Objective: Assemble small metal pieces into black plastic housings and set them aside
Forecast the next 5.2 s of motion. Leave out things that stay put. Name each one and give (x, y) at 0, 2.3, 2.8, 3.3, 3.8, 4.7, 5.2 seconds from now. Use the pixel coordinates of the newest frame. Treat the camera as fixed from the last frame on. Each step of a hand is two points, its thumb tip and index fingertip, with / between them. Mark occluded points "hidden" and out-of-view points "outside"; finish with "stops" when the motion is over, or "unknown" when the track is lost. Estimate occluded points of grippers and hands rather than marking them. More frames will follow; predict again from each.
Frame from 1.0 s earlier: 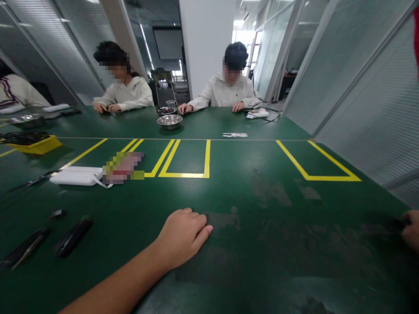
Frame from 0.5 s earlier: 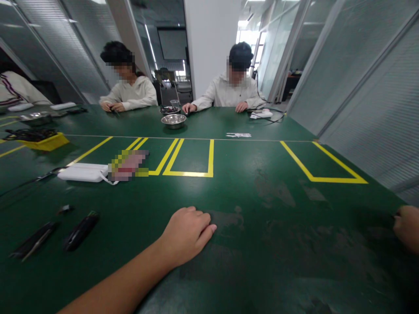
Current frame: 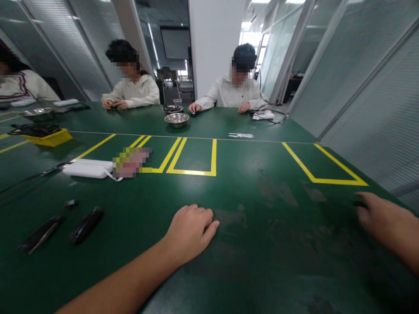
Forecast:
small black and silver metal piece: hidden (220, 229) (221, 229) (218, 225) (212, 213) (216, 194) (223, 204)
left hand: (216, 221)/(206, 228) (221, 231)/(229, 224) (222, 232)/(229, 225) (221, 228)/(227, 220) (211, 215)/(219, 208) (217, 195)/(219, 190) (220, 209)/(220, 203)

